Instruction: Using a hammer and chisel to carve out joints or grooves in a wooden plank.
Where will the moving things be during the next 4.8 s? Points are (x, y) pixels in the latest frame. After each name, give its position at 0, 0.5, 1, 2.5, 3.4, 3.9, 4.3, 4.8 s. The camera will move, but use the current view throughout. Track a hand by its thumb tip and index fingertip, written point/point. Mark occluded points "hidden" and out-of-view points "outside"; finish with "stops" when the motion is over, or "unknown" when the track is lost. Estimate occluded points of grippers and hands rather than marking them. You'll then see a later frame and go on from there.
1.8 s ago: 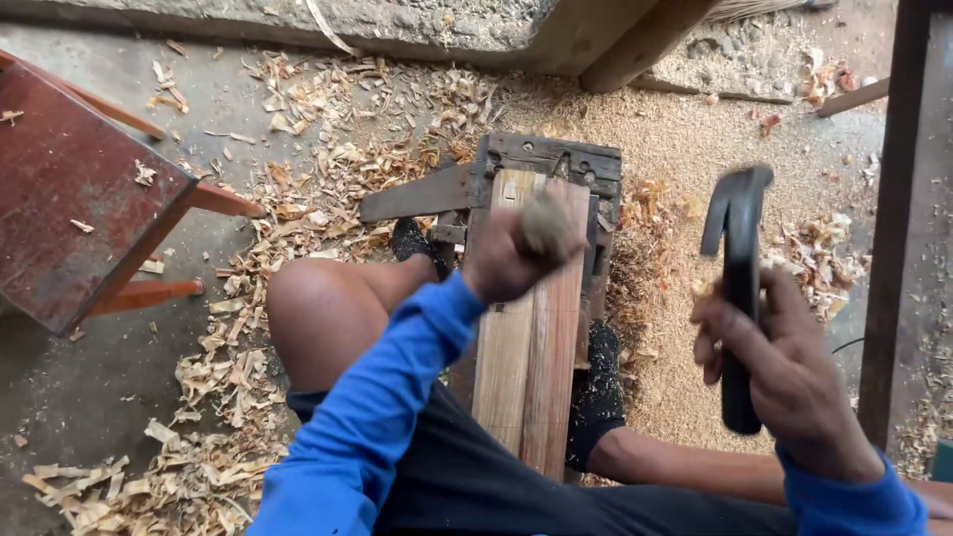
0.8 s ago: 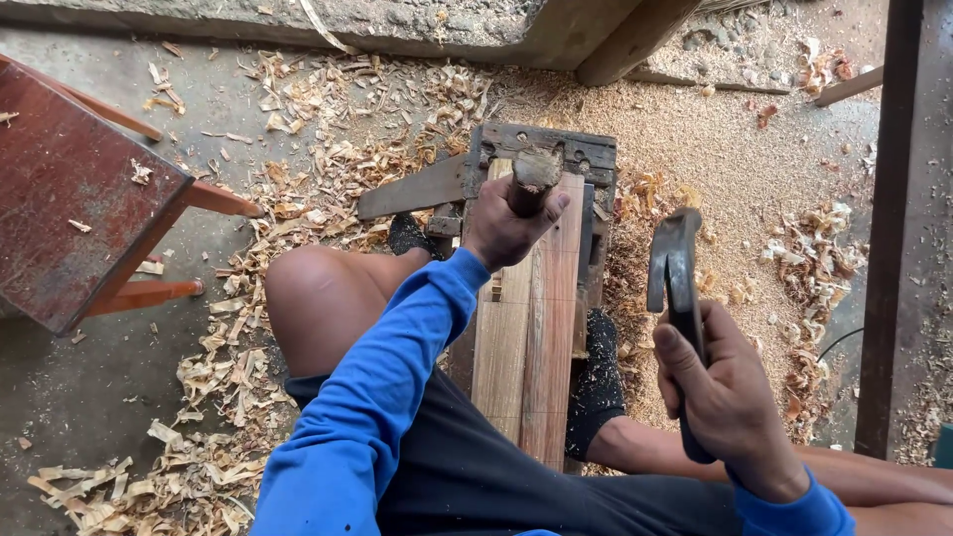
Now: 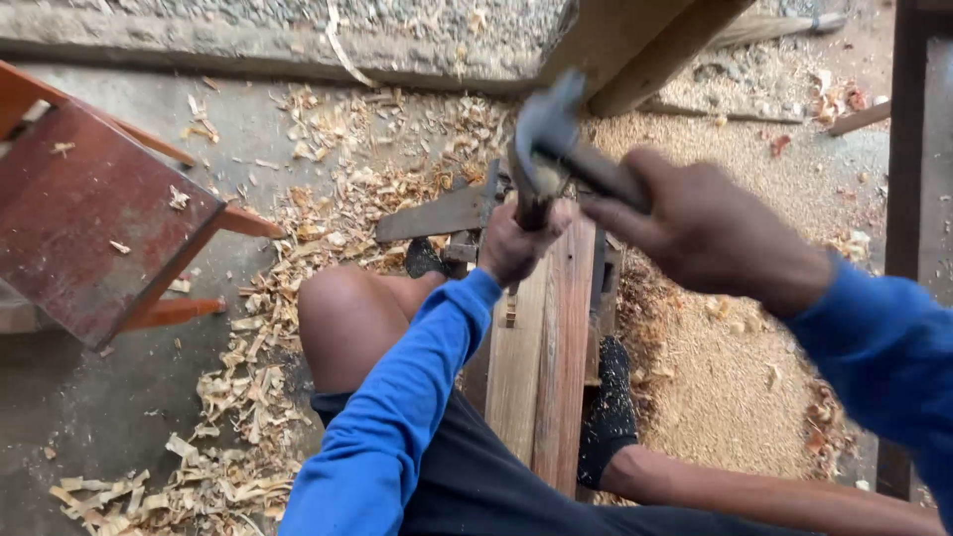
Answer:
black-handled claw hammer: (599, 170) (606, 138) (632, 225) (800, 190) (744, 60) (751, 348) (717, 387) (735, 328)
wooden-handled chisel: (530, 216) (518, 211) (553, 302) (550, 215) (532, 199) (531, 258) (531, 217) (526, 215)
left hand: (566, 221)/(555, 226) (553, 203)/(546, 210) (573, 304)/(570, 292) (586, 224)/(576, 220) (570, 189)/(558, 203) (583, 266)/(567, 262) (572, 215)/(553, 229) (566, 209)/(543, 225)
right hand: (592, 198)/(621, 189) (592, 165)/(620, 162) (608, 264)/(636, 257) (746, 239)/(750, 241) (649, 121)/(648, 113) (714, 360)/(714, 380) (695, 389)/(692, 411) (746, 348)/(729, 370)

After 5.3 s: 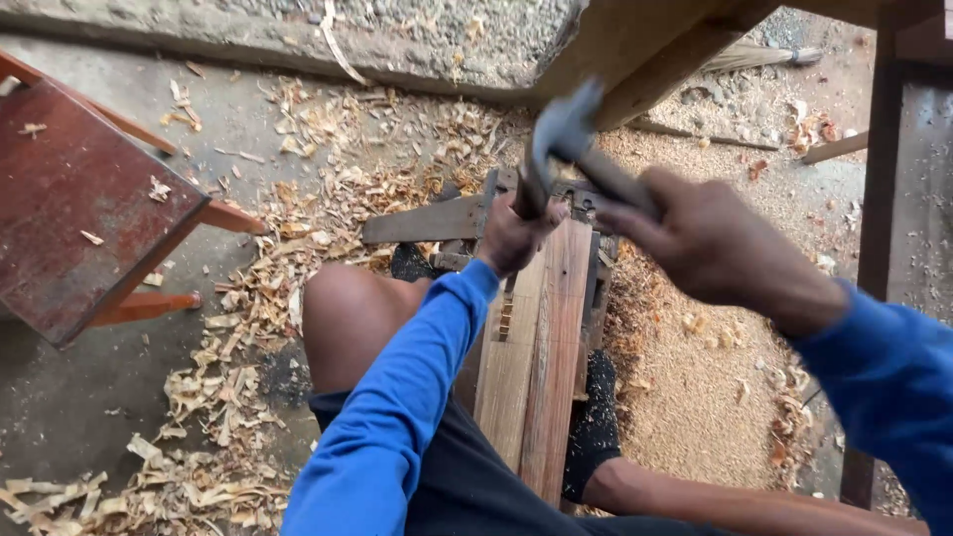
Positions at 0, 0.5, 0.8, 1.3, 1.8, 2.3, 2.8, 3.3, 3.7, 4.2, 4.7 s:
black-handled claw hammer: (610, 179) (632, 140) (584, 173) (597, 186) (606, 180) (723, 379) (700, 372) (749, 239) (867, 165) (735, 96) (618, 127)
wooden-handled chisel: (527, 213) (522, 206) (528, 203) (529, 212) (528, 215) (545, 210) (546, 214) (558, 219) (548, 206) (536, 198) (534, 193)
left hand: (565, 210)/(553, 220) (555, 204)/(545, 212) (562, 197)/(549, 209) (559, 201)/(547, 212) (566, 224)/(557, 230) (589, 215)/(575, 219) (589, 216)/(577, 219) (593, 226)/(587, 218) (586, 213)/(573, 217) (576, 193)/(561, 206) (568, 189)/(555, 199)
right hand: (615, 203)/(639, 208) (627, 157)/(648, 195) (614, 166)/(630, 183) (586, 191)/(609, 215) (598, 199)/(624, 228) (716, 378)/(692, 383) (698, 374)/(673, 370) (665, 269)/(657, 267) (626, 229)/(645, 240) (696, 95)/(678, 97) (625, 107)/(636, 149)

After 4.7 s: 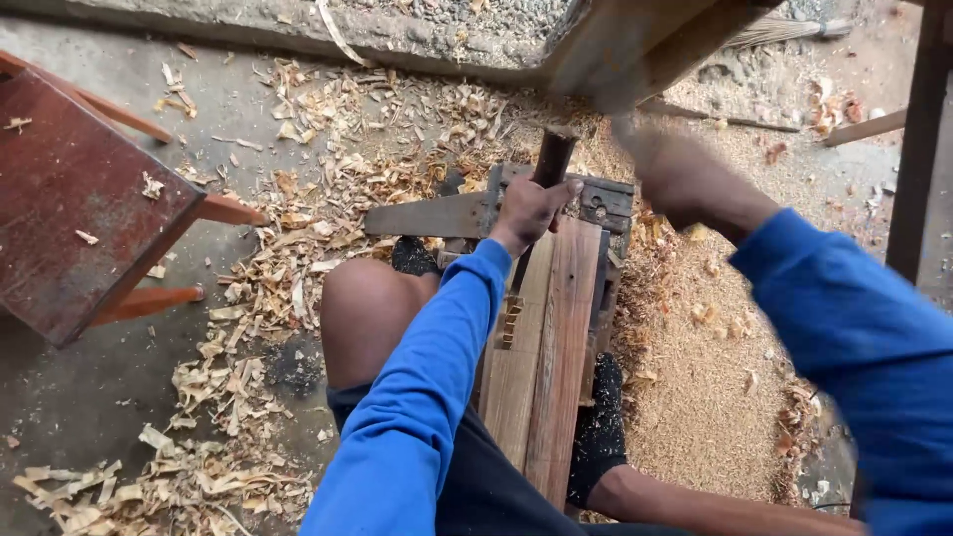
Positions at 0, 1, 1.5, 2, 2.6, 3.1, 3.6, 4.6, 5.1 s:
black-handled claw hammer: (633, 127) (631, 138) (632, 126) (716, 299) (835, 447) (815, 445) outside (687, 41) (709, 292)
wooden-handled chisel: (542, 191) (543, 209) (545, 220) (561, 385) (528, 269) (540, 194) (533, 197) (546, 207) (557, 404)
left hand: (578, 187)/(564, 197) (578, 202)/(565, 215) (576, 216)/(566, 227) (554, 382)/(579, 362) (543, 290)/(539, 272) (581, 168)/(563, 183) (569, 180)/(557, 197) (582, 201)/(566, 213) (593, 382)/(571, 368)
right hand: (642, 107)/(651, 150) (626, 154)/(659, 180) (627, 155)/(656, 177) (731, 333)/(759, 358) (832, 480)/(815, 480) (800, 487)/(789, 477) (903, 357)/(887, 335) (663, 113)/(681, 99) (695, 344)/(727, 327)

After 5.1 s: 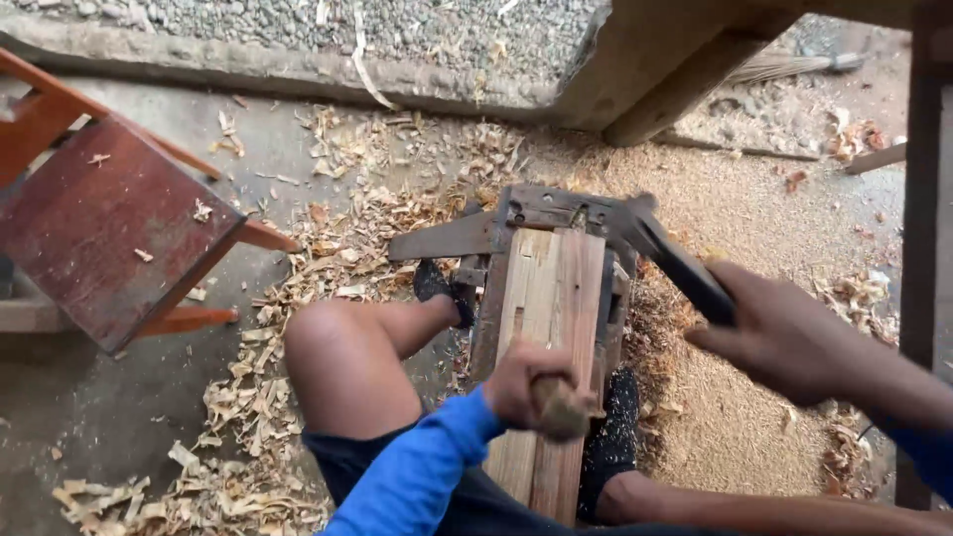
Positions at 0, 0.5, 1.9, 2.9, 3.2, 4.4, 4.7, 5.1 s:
black-handled claw hammer: (692, 280) (799, 443) (725, 433) (630, 161) (637, 76) (751, 463) (740, 472) (745, 484)
wooden-handled chisel: (549, 396) (512, 296) (529, 207) (536, 214) (539, 202) (525, 340) (519, 311) (520, 361)
left hand: (583, 374)/(564, 362) (533, 320)/(522, 303) (571, 189)/(553, 200) (567, 206)/(551, 216) (569, 201)/(550, 215) (528, 357)/(529, 339) (529, 332)/(532, 321) (538, 345)/(544, 339)
right hand: (680, 331)/(714, 315) (754, 472)/(770, 456) (687, 451)/(698, 450) (617, 190)/(633, 176) (638, 85)/(650, 96) (709, 472)/(717, 469) (701, 476)/(704, 480) (709, 488)/(710, 490)

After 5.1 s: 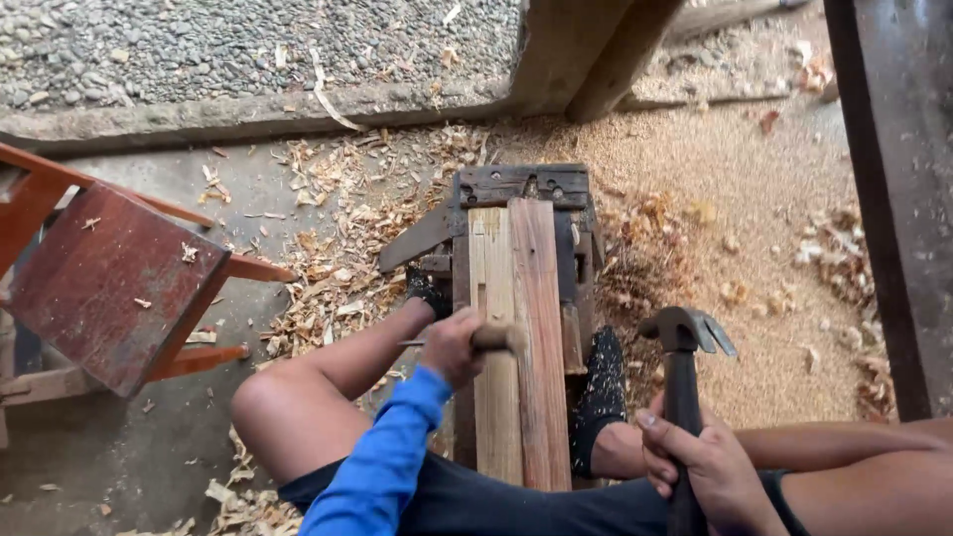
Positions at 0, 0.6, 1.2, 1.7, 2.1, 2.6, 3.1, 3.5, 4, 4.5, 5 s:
black-handled claw hammer: (681, 405) (679, 412) (645, 409) (640, 389) (555, 357) (546, 369) (557, 386) (640, 427) (615, 409) (621, 407) (620, 402)
wooden-handled chisel: (476, 339) (446, 290) (488, 356) (503, 326) (494, 324) (491, 327) (500, 309) (488, 321) (448, 241) (453, 326) (385, 170)
left hand: (491, 323)/(495, 315) (475, 275)/(470, 282) (528, 355)/(515, 349) (538, 320)/(522, 320) (536, 322)/(524, 313) (532, 327)/(524, 315) (530, 299)/(525, 288) (534, 304)/(507, 311) (493, 262)/(485, 234) (476, 337)/(478, 331) (457, 216)/(430, 195)
right hand: (647, 413)/(654, 419) (648, 408)/(654, 422) (631, 425)/(626, 434) (631, 423)/(627, 416) (548, 387)/(573, 364) (541, 401)/(574, 386) (551, 412)/(583, 401) (629, 434)/(621, 455) (610, 399)/(594, 422) (619, 398)/(600, 425) (620, 399)/(599, 427)

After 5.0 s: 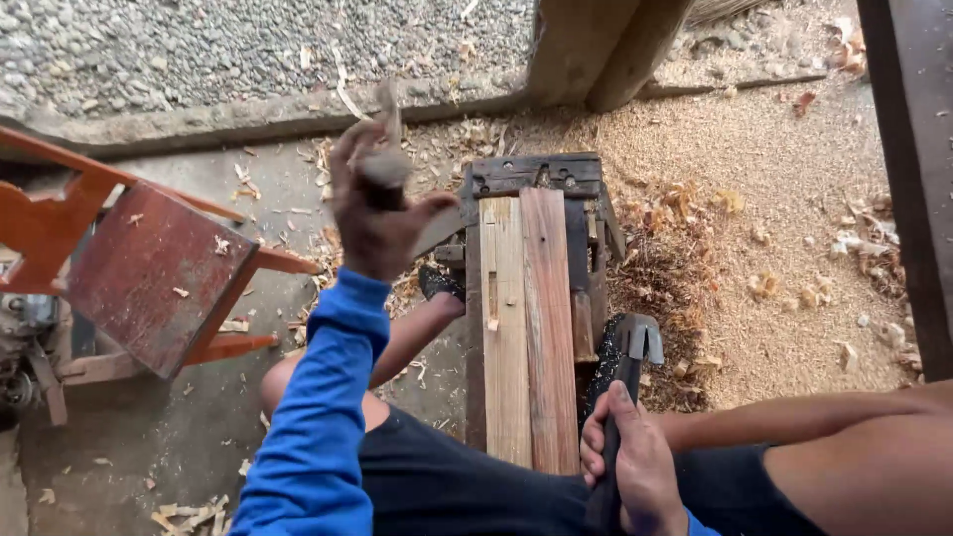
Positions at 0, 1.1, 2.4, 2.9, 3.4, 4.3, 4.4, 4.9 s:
black-handled claw hammer: (622, 399) (630, 420) (644, 332) (577, 306) (620, 347) (605, 340) (605, 323) (682, 103)
wooden-handled chisel: (383, 171) (477, 283) (495, 304) (500, 285) (488, 249) (483, 223) (480, 218) (477, 200)
left hand: (453, 214)/(428, 195) (519, 278)/(502, 282) (530, 299)/(517, 303) (534, 286)/(519, 288) (526, 238)/(512, 241) (517, 211)/(512, 213) (514, 208)/(509, 207) (510, 184)/(503, 185)
right hand: (623, 396)/(602, 424) (629, 404)/(609, 435) (571, 372)/(573, 337) (564, 336)/(584, 332) (614, 358)/(610, 375) (598, 345)/(596, 367) (597, 333)/(594, 351) (694, 31)/(668, 47)

